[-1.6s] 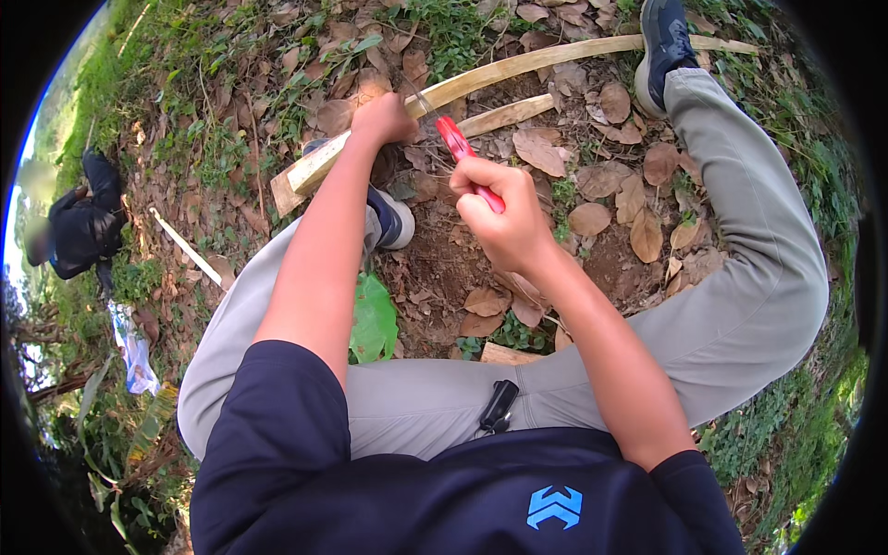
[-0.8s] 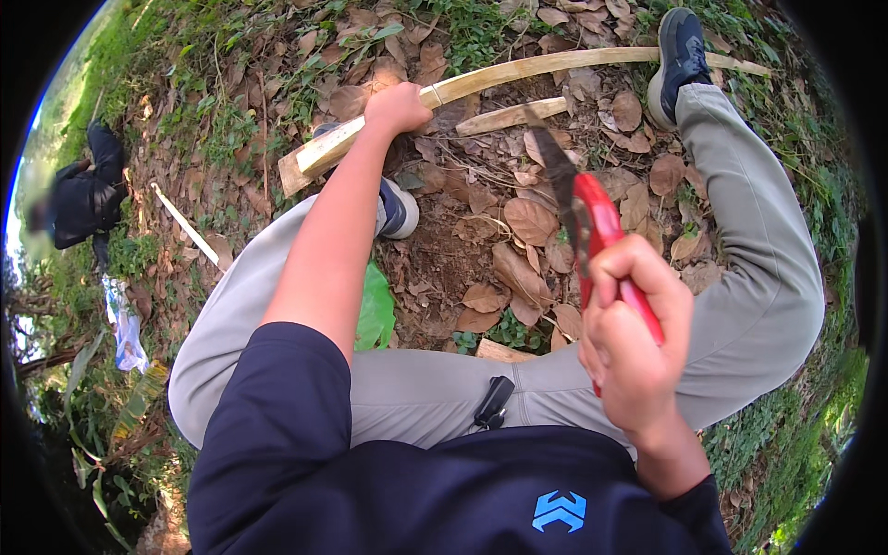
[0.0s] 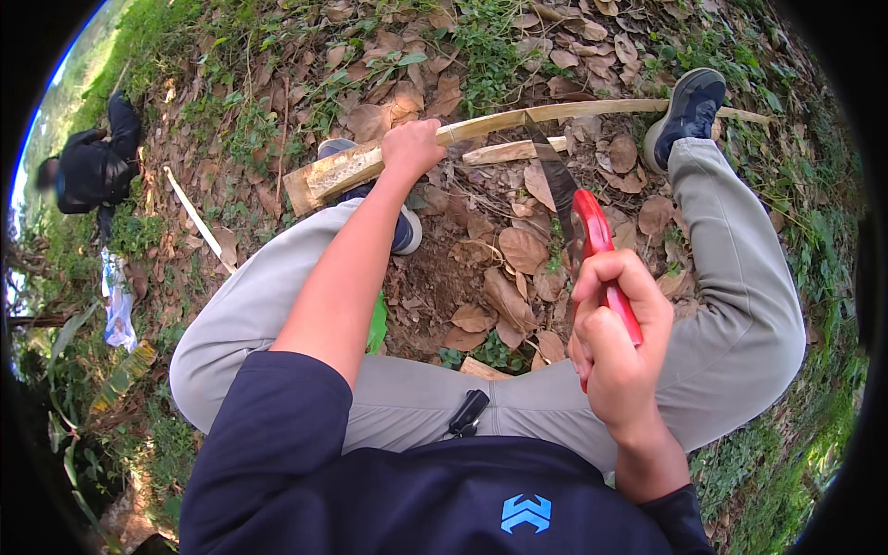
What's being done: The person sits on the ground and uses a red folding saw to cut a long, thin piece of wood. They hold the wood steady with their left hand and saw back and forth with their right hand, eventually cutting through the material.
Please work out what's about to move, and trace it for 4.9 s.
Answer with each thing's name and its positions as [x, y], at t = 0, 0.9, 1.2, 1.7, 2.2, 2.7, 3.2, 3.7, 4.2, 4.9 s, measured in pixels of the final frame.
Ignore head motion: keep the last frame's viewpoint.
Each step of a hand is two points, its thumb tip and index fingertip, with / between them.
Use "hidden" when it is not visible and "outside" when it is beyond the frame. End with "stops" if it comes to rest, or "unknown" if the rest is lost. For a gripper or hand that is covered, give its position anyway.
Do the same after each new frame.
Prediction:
red-handled hand saw: [583, 211] [501, 221] [500, 219] [492, 227] [479, 186] [507, 203] [493, 226] [488, 204] [489, 178] [498, 224]
left hand: [437, 144]/[431, 136] [441, 160]/[433, 144] [443, 168]/[434, 145] [440, 161]/[429, 142] [444, 152]/[433, 138] [438, 155]/[431, 140] stops
right hand: [587, 316]/[581, 296] [515, 322]/[518, 310] [510, 306]/[514, 302] [499, 310]/[503, 302] [491, 247]/[480, 222] [523, 263]/[543, 237] [499, 288]/[525, 264] [495, 266]/[519, 241] [498, 229]/[519, 207] [516, 283]/[536, 258]

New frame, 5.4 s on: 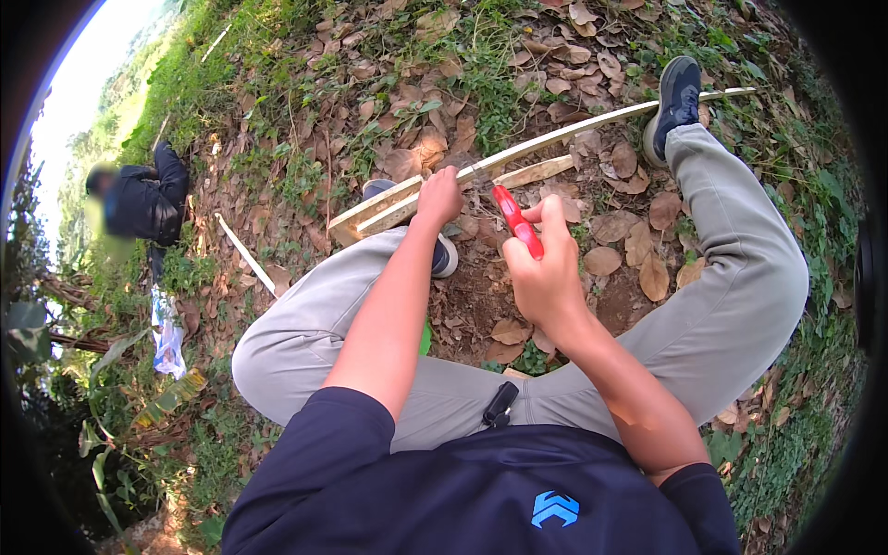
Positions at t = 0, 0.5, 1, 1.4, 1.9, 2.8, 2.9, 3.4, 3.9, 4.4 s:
red-handled hand saw: [502, 198] [488, 183] [487, 198] [491, 198] [485, 192] [483, 188] [479, 202] [483, 181] [500, 186] [487, 176]
right hand: [516, 237]/[529, 219] [505, 218]/[518, 203] [515, 235]/[526, 217] [515, 231]/[524, 214] [508, 224]/[515, 207] [503, 229]/[513, 213] [501, 243]/[511, 224] [506, 220]/[514, 203] [521, 229]/[533, 212] [500, 218]/[514, 203]

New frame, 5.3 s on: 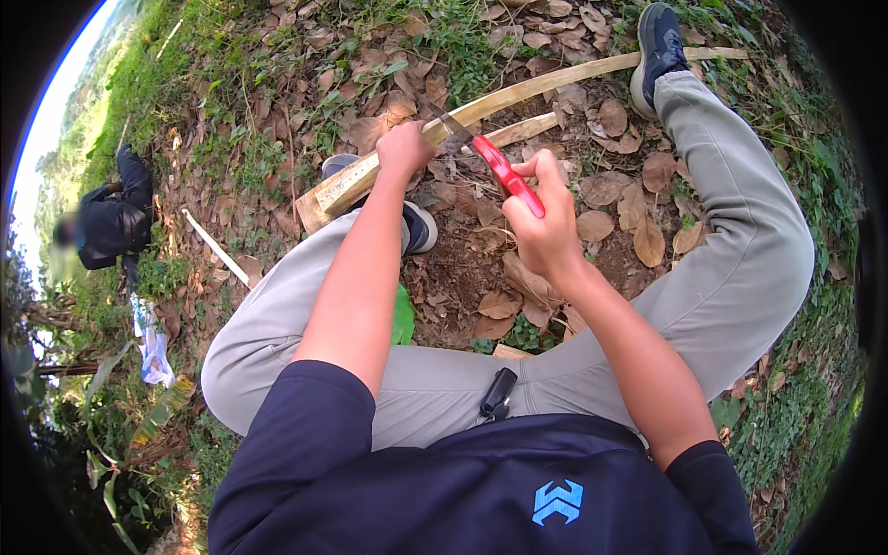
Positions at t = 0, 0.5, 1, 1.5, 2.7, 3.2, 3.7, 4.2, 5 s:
red-handled hand saw: [480, 146] [467, 133] [456, 139] [465, 150] [470, 132] [469, 136] [468, 142] [487, 139] [462, 136]
right hand: [509, 199]/[520, 175] [500, 183]/[508, 164] [484, 192]/[494, 169] [495, 206]/[504, 182] [504, 182]/[511, 162] [490, 187]/[502, 167] [483, 190]/[496, 171] [506, 179]/[516, 164] [480, 175]/[494, 157]

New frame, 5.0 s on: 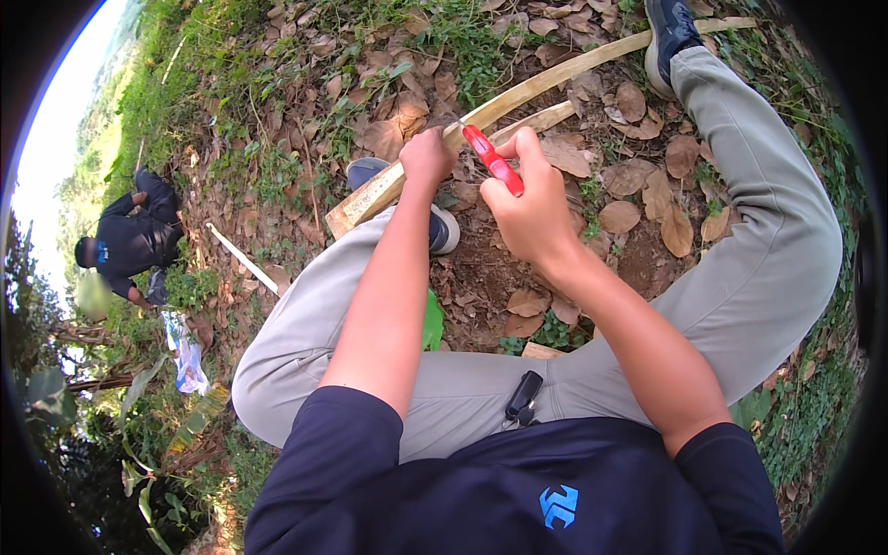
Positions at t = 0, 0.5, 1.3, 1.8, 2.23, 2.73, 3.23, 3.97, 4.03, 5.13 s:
red-handled hand saw: [473, 139] [573, 72] [559, 100] [574, 86] [543, 96] [493, 150] [497, 167] [520, 173] [524, 173] [533, 181]
long thin wooden strip: [522, 93] [517, 91] [532, 76] [525, 73] [538, 78] [524, 96] [527, 96] [535, 87] [535, 86] [524, 90]
left hand: [447, 148]/[445, 138] [445, 146]/[439, 136] [435, 139]/[428, 120] [443, 133]/[426, 123] [442, 147]/[438, 130] [447, 150]/[447, 140] [454, 152]/[454, 143] [461, 141]/[462, 135] [458, 139]/[459, 135] [470, 146]/[462, 147]
right hand: [495, 178]/[508, 158] [598, 117]/[611, 100] [588, 139]/[596, 122] [597, 138]/[614, 125] [577, 157]/[593, 135] [542, 203]/[547, 175] [546, 208]/[547, 177] [575, 196]/[580, 171] [578, 201]/[584, 178] [583, 224]/[589, 228]

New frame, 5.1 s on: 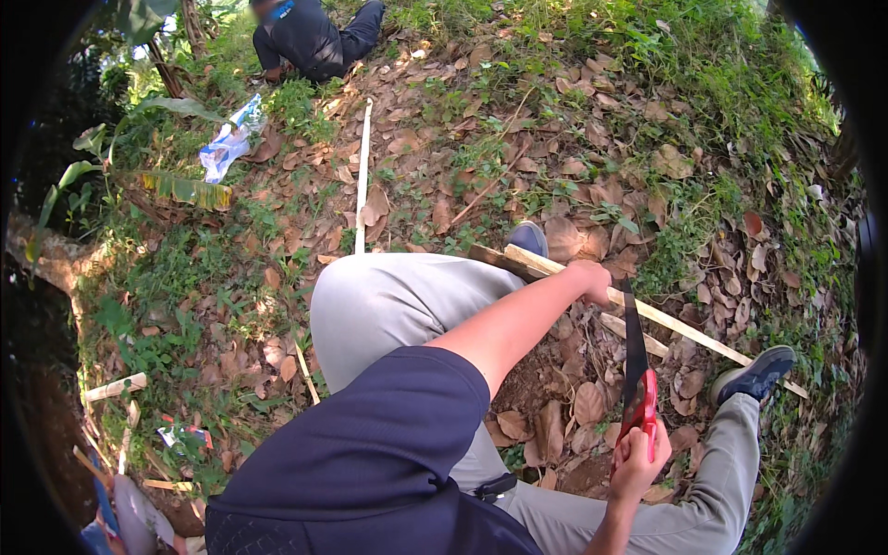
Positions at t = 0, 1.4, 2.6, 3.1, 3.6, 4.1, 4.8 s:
red-handled hand saw: [640, 382] [641, 378] [645, 381] [636, 388] [630, 385] [640, 388] [618, 386]
right hand: [637, 427]/[637, 431] [639, 422]/[636, 432] [634, 427]/[634, 439] [631, 433]/[631, 443] [620, 429]/[621, 438] [634, 433]/[634, 442] [596, 435]/[598, 447]

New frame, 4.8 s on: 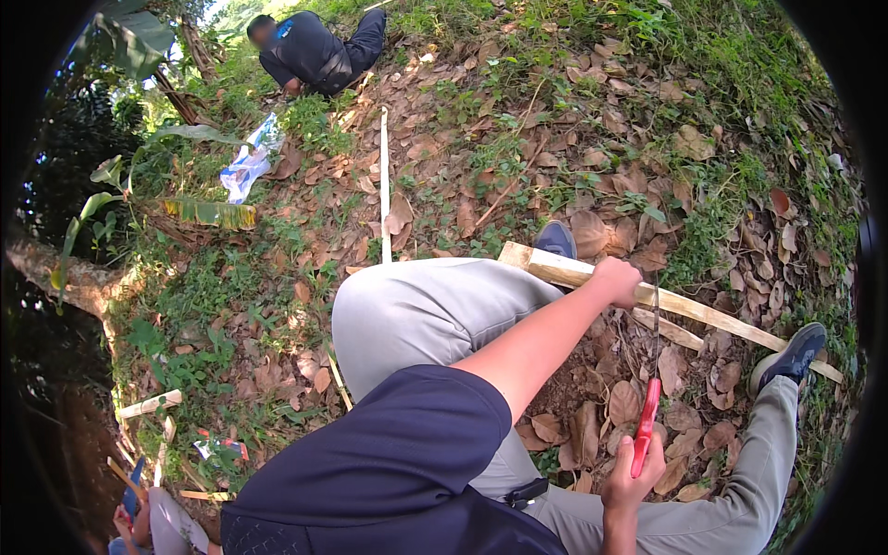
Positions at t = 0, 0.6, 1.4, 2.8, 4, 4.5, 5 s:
red-handled hand saw: [652, 386] [670, 383] [679, 381] [667, 384] [685, 345] [679, 355] [664, 359]
right hand: [629, 438]/[632, 450] [661, 437]/[656, 454] [689, 419]/[687, 434] [668, 426]/[664, 435] [704, 378]/[702, 395] [670, 406]/[669, 417] [658, 402]/[655, 415]

